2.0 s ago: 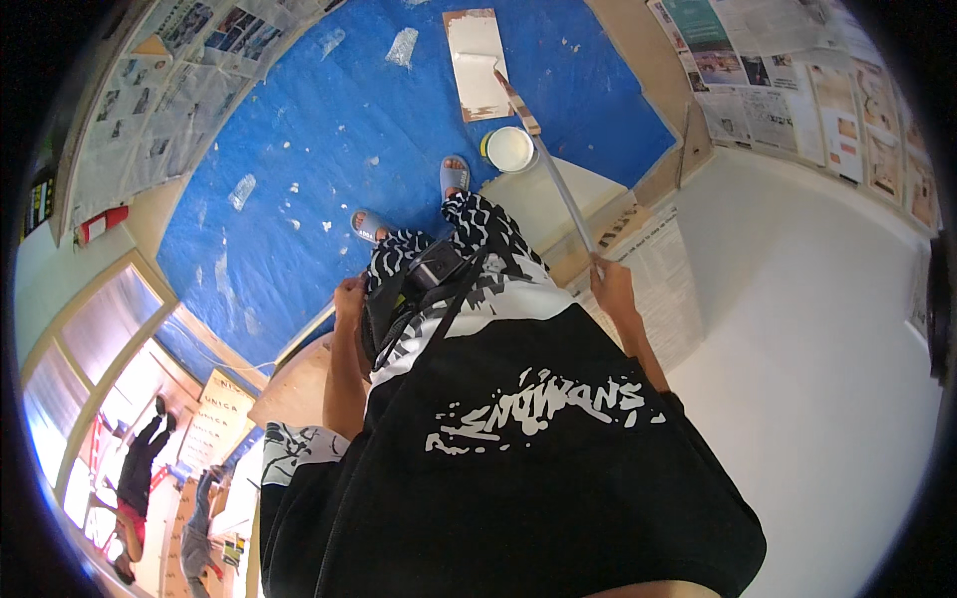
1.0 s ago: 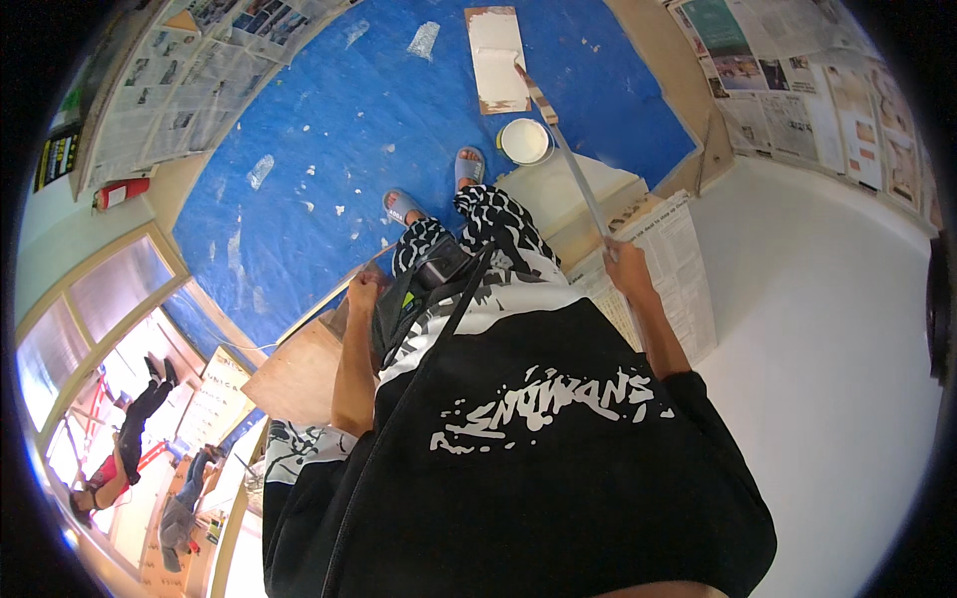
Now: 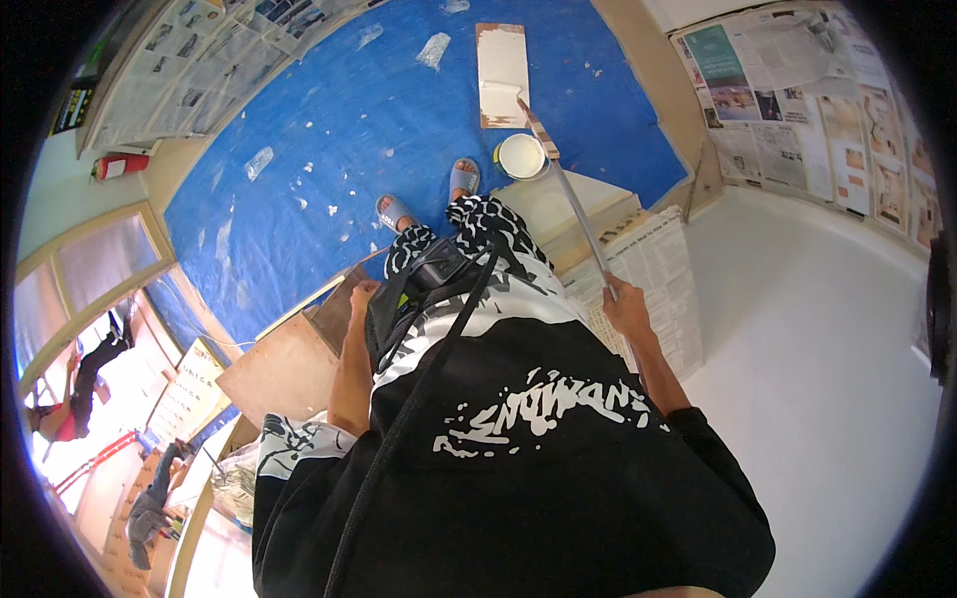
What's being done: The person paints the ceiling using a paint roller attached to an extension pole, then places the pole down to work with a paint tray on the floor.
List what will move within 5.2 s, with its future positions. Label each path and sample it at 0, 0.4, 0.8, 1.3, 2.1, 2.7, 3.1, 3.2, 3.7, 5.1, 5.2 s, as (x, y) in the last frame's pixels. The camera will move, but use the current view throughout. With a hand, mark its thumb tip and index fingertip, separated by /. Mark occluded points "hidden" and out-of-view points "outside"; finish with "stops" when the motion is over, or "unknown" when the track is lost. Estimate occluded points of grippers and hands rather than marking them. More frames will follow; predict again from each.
paint roller on extension pole: (577, 206) (581, 171) (578, 158) (584, 196) (580, 185) (579, 151) (583, 190) (587, 199) (487, 244) (374, 222) (375, 217)
left hand: (383, 284)/(379, 282) (373, 279)/(370, 279) (374, 301)/(371, 299) (378, 282)/(375, 283) (376, 291)/(375, 288) (374, 275)/(376, 278) (361, 227)/(363, 230) (358, 196)/(359, 198) (445, 117)/(440, 123) (458, 198)/(445, 201) (457, 197)/(446, 198)
right hand: (608, 287)/(608, 269) (608, 239)/(608, 223) (600, 220)/(600, 207) (613, 274)/(614, 262) (609, 260)/(609, 248) (610, 226)/(612, 215) (617, 286)/(618, 270) (618, 295)/(619, 277) (447, 423)/(477, 385) (251, 276)/(282, 281) (259, 265)/(289, 273)

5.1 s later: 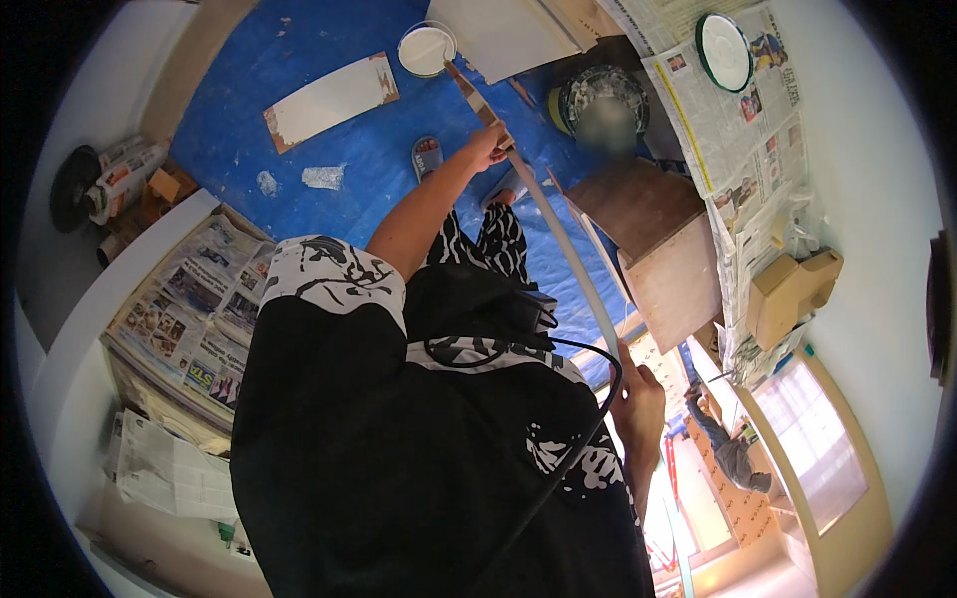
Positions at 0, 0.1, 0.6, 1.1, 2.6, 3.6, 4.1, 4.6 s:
paint roller on extension pole: (555, 227) (549, 225) (557, 209) (607, 218) (453, 12) outside outside outside
left hand: (503, 122)/(508, 135) (501, 122)/(504, 133) (507, 118)/(507, 126) (540, 122)/(539, 132) (527, 220)/(531, 218) (586, 186)/(585, 186) (582, 177)/(581, 181) (580, 177)/(578, 181)
right hand: (616, 372)/(624, 342) (609, 366)/(618, 335) (621, 336)/(625, 305) (687, 352)/(691, 326) outside outside outside outside

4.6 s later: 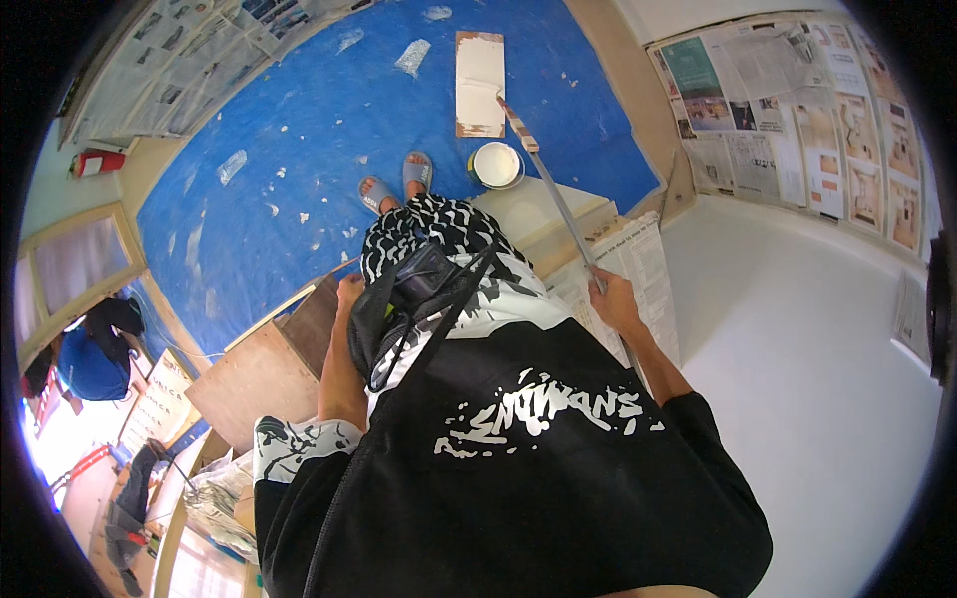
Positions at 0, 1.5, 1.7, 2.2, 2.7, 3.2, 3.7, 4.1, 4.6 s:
paint roller on extension pole: (565, 209) (564, 179) (564, 190) (575, 206) (569, 175) (569, 209) (577, 169) (570, 207) (571, 182)
right hand: (592, 280)/(594, 266) (588, 241)/(589, 228) (592, 259)/(592, 243) (605, 285)/(606, 272) (600, 242)/(600, 230) (604, 282)/(603, 268) (605, 233)/(605, 222) (601, 279)/(602, 268) (600, 253)/(601, 242)

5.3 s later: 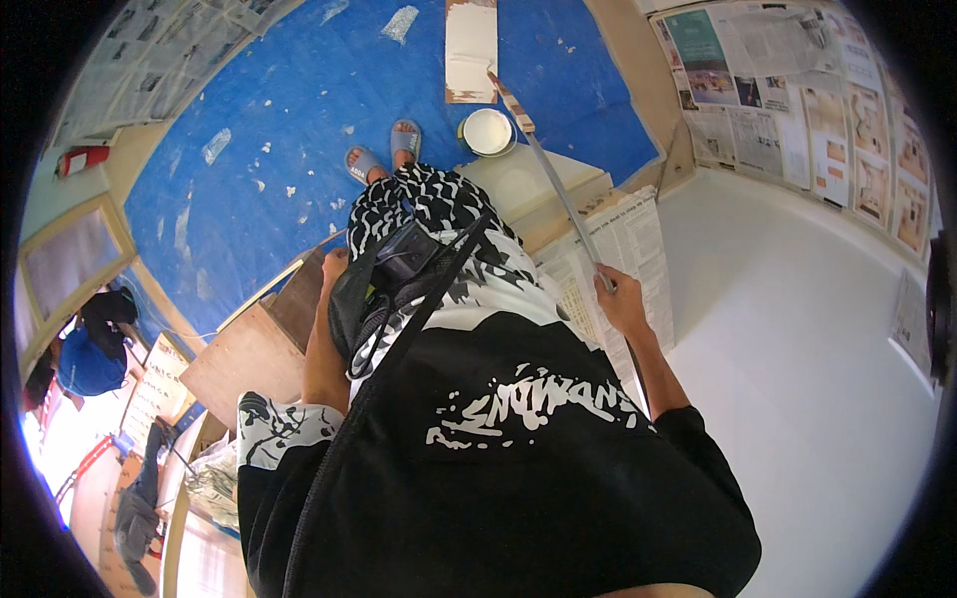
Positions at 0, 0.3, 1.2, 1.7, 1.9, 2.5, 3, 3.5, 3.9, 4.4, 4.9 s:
paint roller on extension pole: (565, 197) (569, 163) (581, 155) (575, 161) (576, 187) (581, 142) (577, 148) (574, 178) (575, 131) (571, 182) (574, 141)
right hand: (597, 276)/(599, 262) (600, 233)/(601, 219) (623, 232)/(623, 219) (610, 229)/(611, 217) (616, 266)/(617, 253) (621, 210)/(621, 198) (616, 218)/(617, 207) (615, 252)/(615, 238) (614, 200)/(615, 189) (616, 262)/(615, 250) (618, 215)/(616, 203)

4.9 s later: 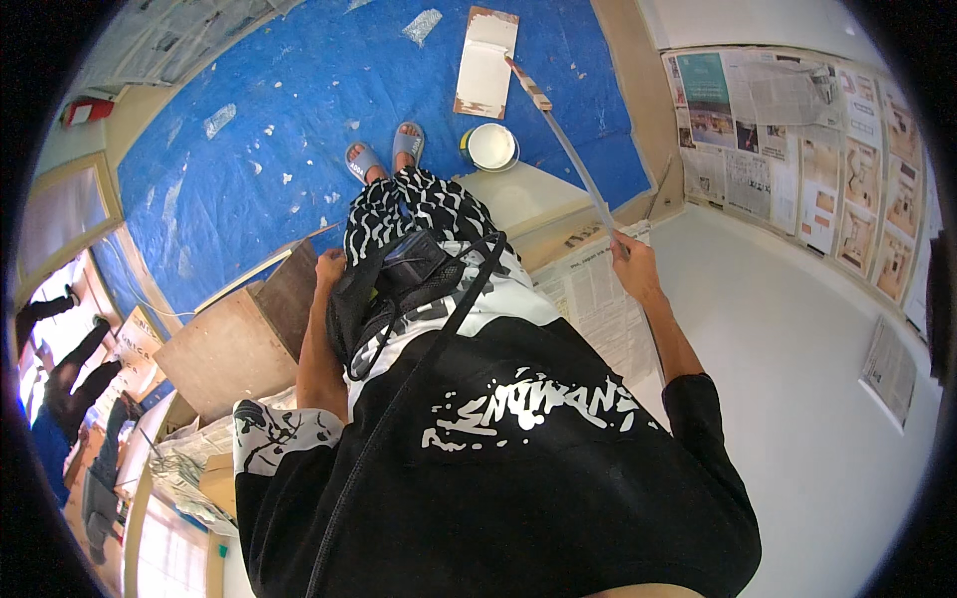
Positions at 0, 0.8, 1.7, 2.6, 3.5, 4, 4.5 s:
paint roller on extension pole: (582, 169) (576, 221) (578, 166) (563, 240) (566, 228) (572, 172) (567, 221)
right hand: (614, 244)/(613, 233) (607, 303)/(608, 288) (601, 233)/(604, 222) (598, 336)/(599, 322) (597, 314)/(599, 301) (600, 248)/(602, 236) (599, 303)/(600, 291)

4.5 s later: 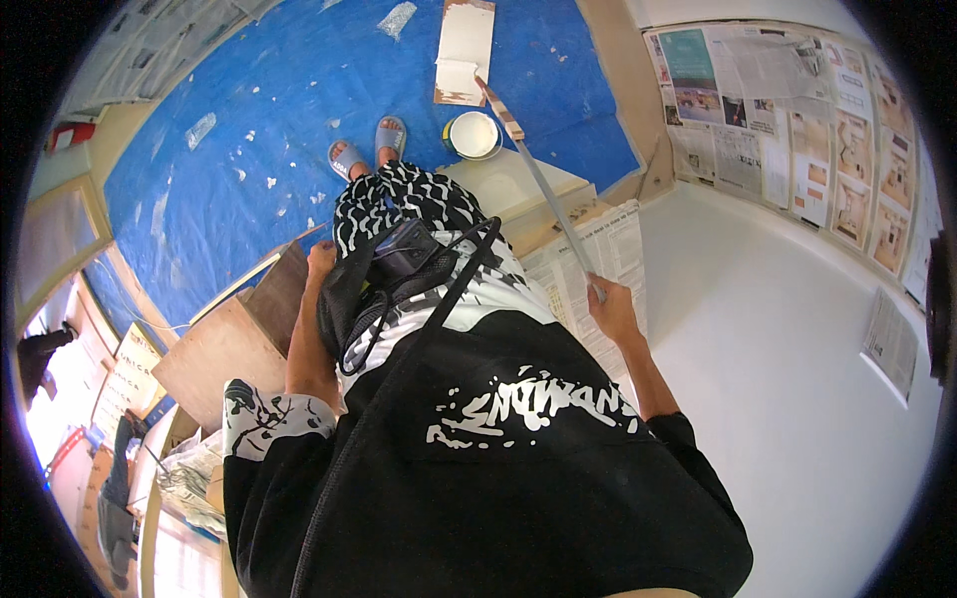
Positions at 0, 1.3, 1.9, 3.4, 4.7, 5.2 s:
paint roller on extension pole: (555, 205) (570, 145) (560, 187) (204, 90) (89, 188) hidden
left hand: (337, 244)/(332, 243) (335, 241)/(333, 242) (322, 165)/(322, 169) (184, 136)/(201, 139) unknown
right hand: (592, 286)/(592, 273) (611, 225)/(612, 214) (613, 288)/(610, 271) outside (122, 89)/(117, 99) unknown

